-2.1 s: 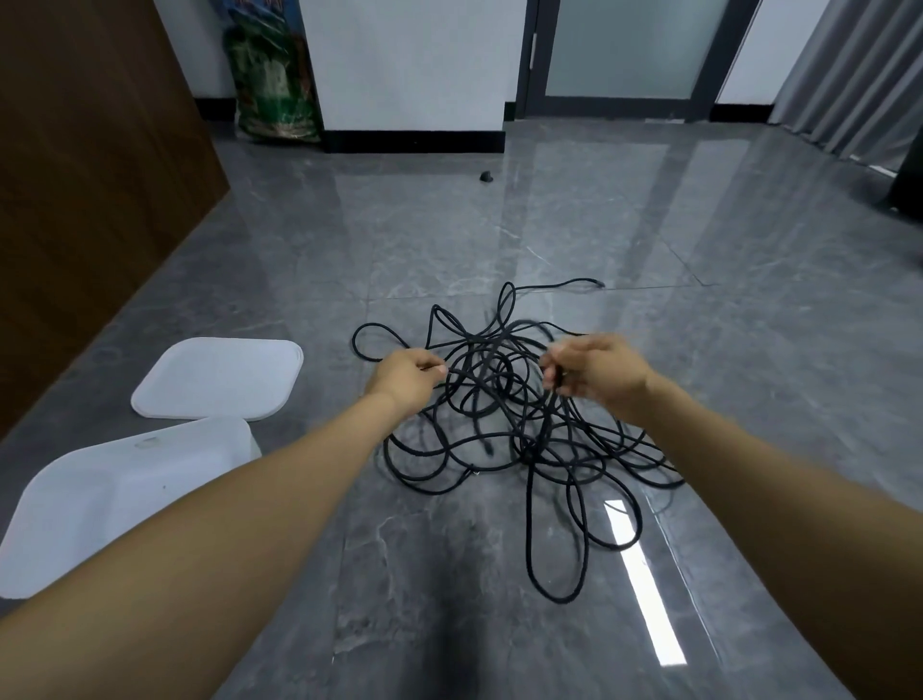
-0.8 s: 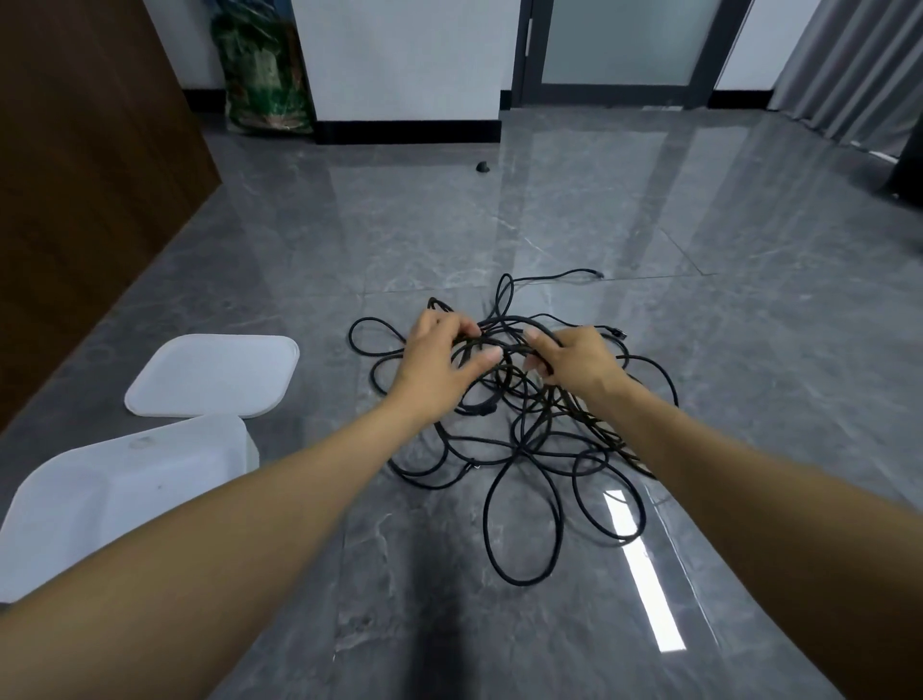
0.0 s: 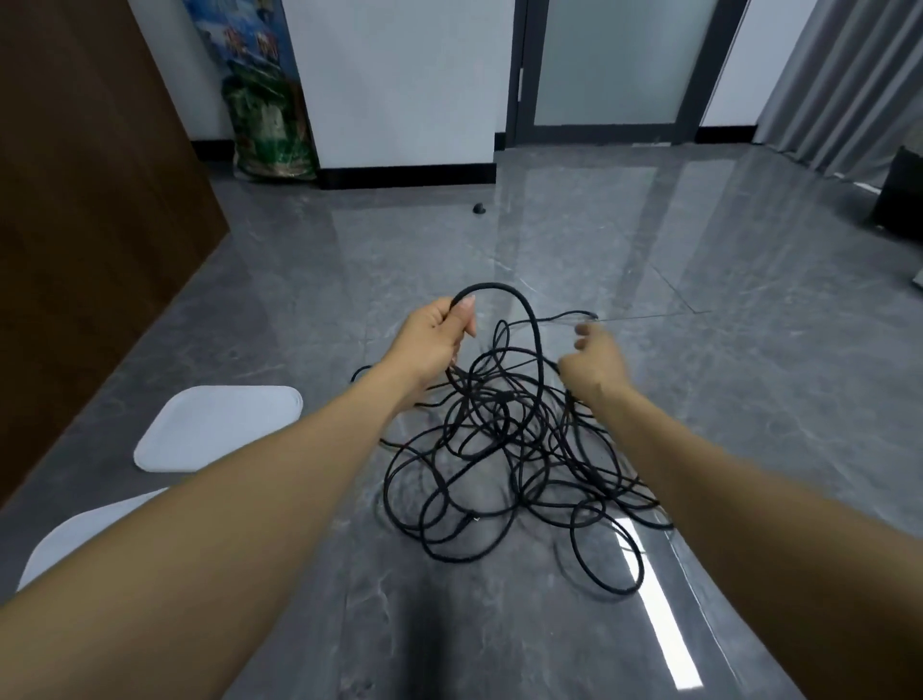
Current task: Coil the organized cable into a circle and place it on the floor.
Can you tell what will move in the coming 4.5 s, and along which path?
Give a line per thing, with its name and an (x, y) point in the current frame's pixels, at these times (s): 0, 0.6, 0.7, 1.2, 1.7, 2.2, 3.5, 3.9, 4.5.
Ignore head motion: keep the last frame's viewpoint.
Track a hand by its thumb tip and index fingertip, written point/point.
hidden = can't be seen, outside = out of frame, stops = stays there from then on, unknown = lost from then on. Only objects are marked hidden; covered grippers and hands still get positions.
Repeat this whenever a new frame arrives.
thick black cable: (516, 419) outside outside hidden hidden hidden hidden hidden hidden
left hand: (468, 297)/(469, 333) outside outside unknown
right hand: (569, 365)/(569, 338) outside unknown

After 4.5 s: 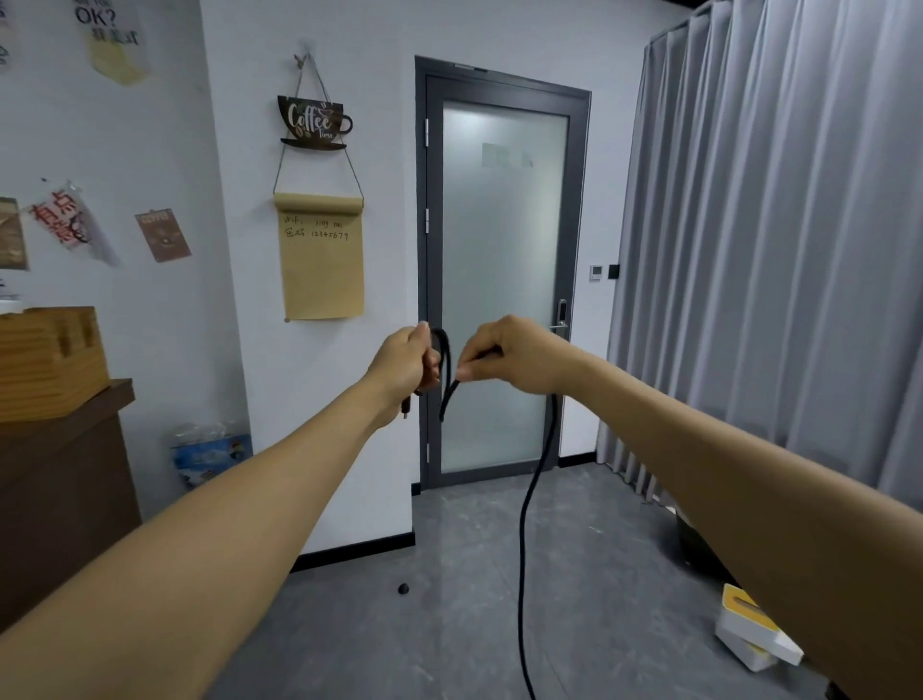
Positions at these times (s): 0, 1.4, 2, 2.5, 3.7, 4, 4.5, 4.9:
thick black cable: (447, 390) (396, 375) (440, 411) (484, 413) (403, 367) (426, 394) (487, 422) (455, 403)
left hand: (420, 322)/(428, 351) (348, 331)/(349, 353) (409, 309)/(409, 340) (469, 345)/(473, 380) (369, 300)/(372, 333) (420, 326)/(422, 353) (462, 341)/(465, 382) (427, 338)/(415, 369)
right hand: (453, 373)/(457, 377) (554, 380)/(551, 385) (465, 395)/(459, 396) (468, 366)/(501, 365) (496, 392)/(482, 397) (446, 393)/(440, 392) (457, 371)/(484, 360) (520, 365)/(531, 379)

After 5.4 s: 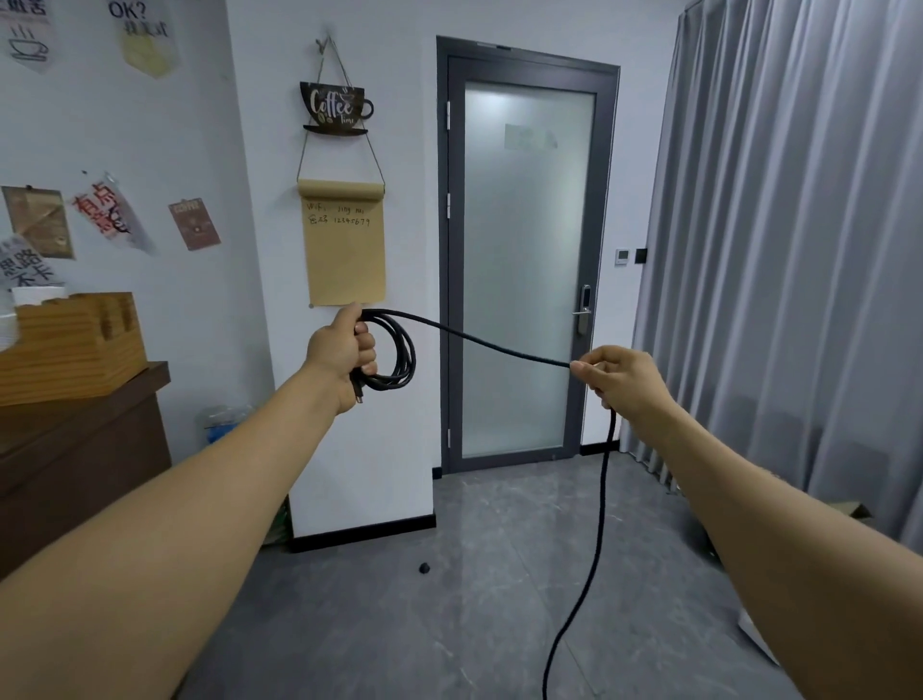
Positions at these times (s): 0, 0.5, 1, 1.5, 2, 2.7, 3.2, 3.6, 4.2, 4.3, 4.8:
thick black cable: (402, 355) (442, 354) (502, 389) (421, 363) (402, 350) (473, 401) (491, 407) (487, 413) (418, 385) (408, 381) (382, 360)
left hand: (361, 309)/(353, 330) (429, 299)/(432, 337) (477, 304)/(476, 350) (398, 308)/(382, 333) (390, 297)/(384, 327) (473, 324)/(477, 368) (471, 319)/(474, 365) (479, 340)/(458, 371) (390, 332)/(371, 365) (371, 331)/(357, 363) (351, 306)/(358, 342)
right hand: (571, 365)/(577, 375) (454, 358)/(466, 365) (466, 317)/(501, 321) (559, 358)/(566, 376) (520, 369)/(518, 379) (461, 355)/(480, 356) (476, 376)/(499, 362) (482, 352)/(485, 387) (526, 392)/(533, 406) (540, 394)/(547, 407) (503, 373)/(501, 382)

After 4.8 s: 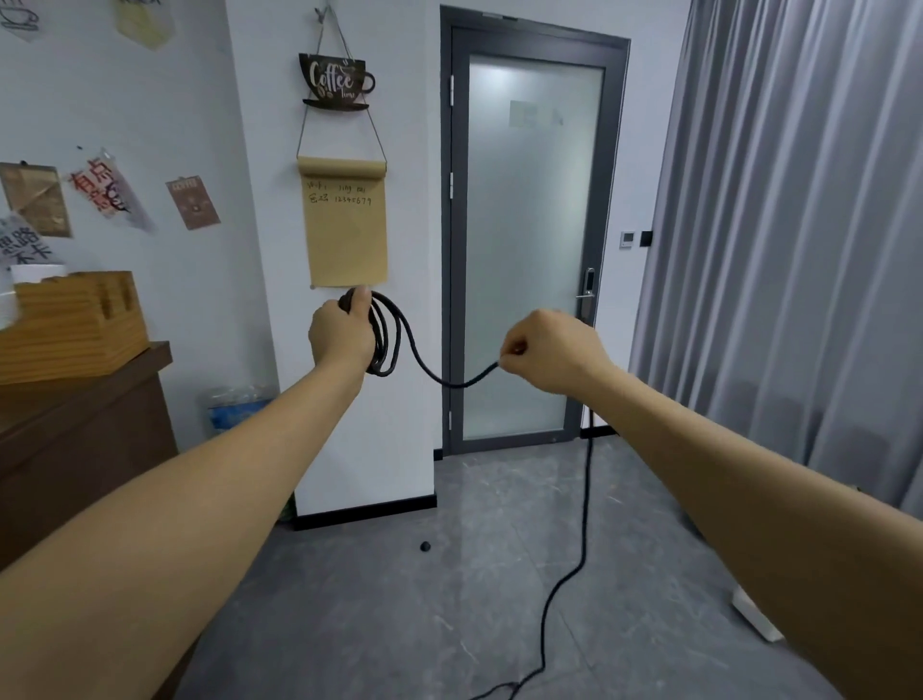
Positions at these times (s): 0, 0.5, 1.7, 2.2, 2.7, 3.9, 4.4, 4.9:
thick black cable: (385, 338) (464, 376) (368, 354) (407, 352) (489, 371) (405, 352) (469, 354) (516, 384)
left hand: (354, 283)/(361, 320) (449, 302)/(453, 344) (341, 307)/(329, 325) (392, 298)/(383, 336) (443, 290)/(452, 344) (378, 311)/(368, 325) (461, 304)/(460, 343) (500, 313)/(504, 351)
right hand: (508, 352)/(505, 362) (444, 317)/(458, 337) (564, 363)/(570, 381) (464, 348)/(465, 351) (467, 312)/(469, 316) (575, 370)/(577, 379) (486, 371)/(485, 373) (491, 344)/(495, 341)

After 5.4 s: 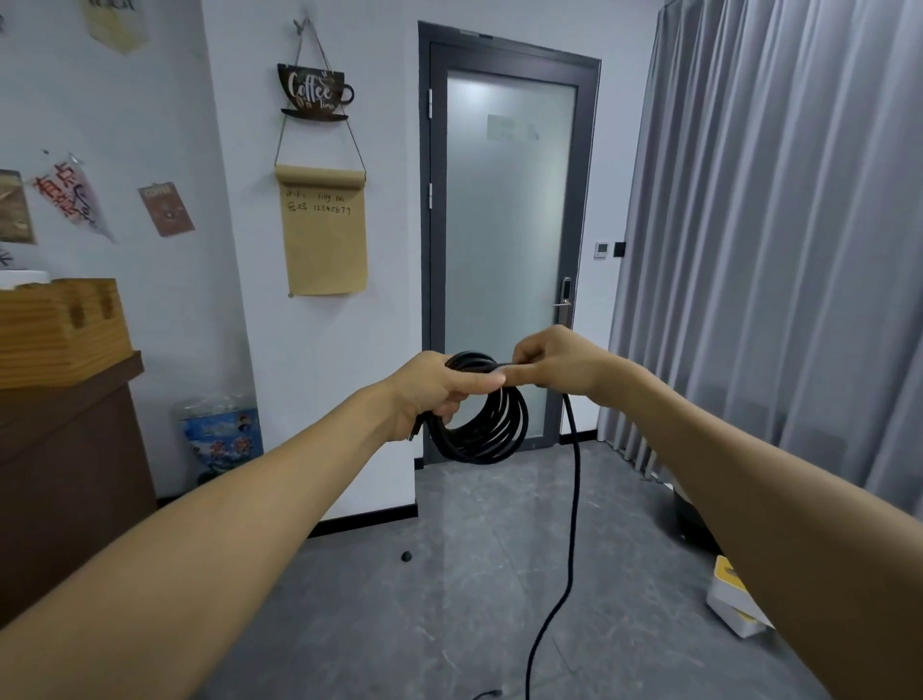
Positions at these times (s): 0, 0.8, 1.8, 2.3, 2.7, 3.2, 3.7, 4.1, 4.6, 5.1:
thick black cable: (483, 414) (373, 353) (503, 373) (510, 378) (491, 367) (416, 354) (441, 368) (486, 400) (508, 408) (481, 413)
left hand: (504, 381)/(480, 388) (363, 310)/(342, 323) (471, 277)/(498, 337) (496, 300)/(485, 349) (462, 300)/(451, 341) (380, 297)/(378, 333) (424, 296)/(415, 346) (480, 307)/(483, 368) (506, 317)/(499, 384) (491, 370)/(473, 379)
right hand: (491, 378)/(522, 384) (574, 388)/(573, 406) (471, 302)/(478, 317) (525, 320)/(550, 345) (560, 362)/(575, 397) (567, 396)/(572, 420) (475, 366)/(465, 375) (467, 363)/(489, 357) (483, 364)/(515, 366) (538, 403)/(551, 409)

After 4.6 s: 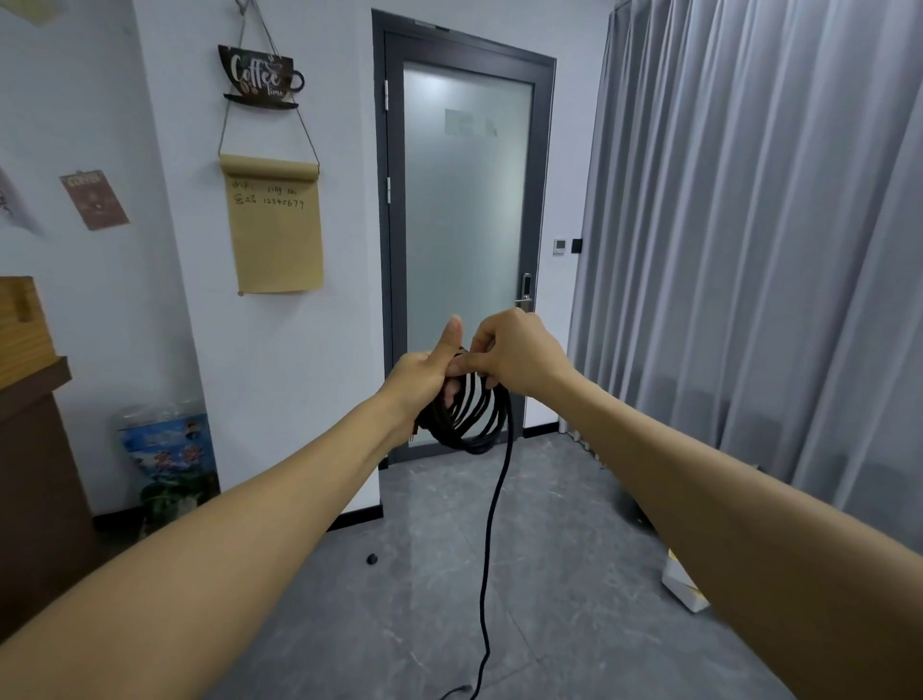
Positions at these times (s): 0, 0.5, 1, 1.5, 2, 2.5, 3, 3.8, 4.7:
thick black cable: (467, 408) (440, 414) (346, 366) (382, 343) (480, 382) (492, 405) (437, 373) (402, 348) (478, 391)
left hand: (463, 315)/(458, 384) (449, 370)/(431, 380) (339, 317)/(325, 335) (378, 291)/(360, 321) (459, 299)/(470, 346) (498, 339)/(482, 370) (422, 322)/(410, 337) (396, 299)/(389, 334) (485, 359)/(465, 366)
right hand: (441, 364)/(474, 365) (497, 402)/(510, 408) (529, 422)/(537, 449) (458, 366)/(452, 369) (445, 338)/(454, 337) (478, 353)/(500, 360) (520, 359)/(526, 375) (433, 373)/(430, 371) (478, 343)/(505, 349)

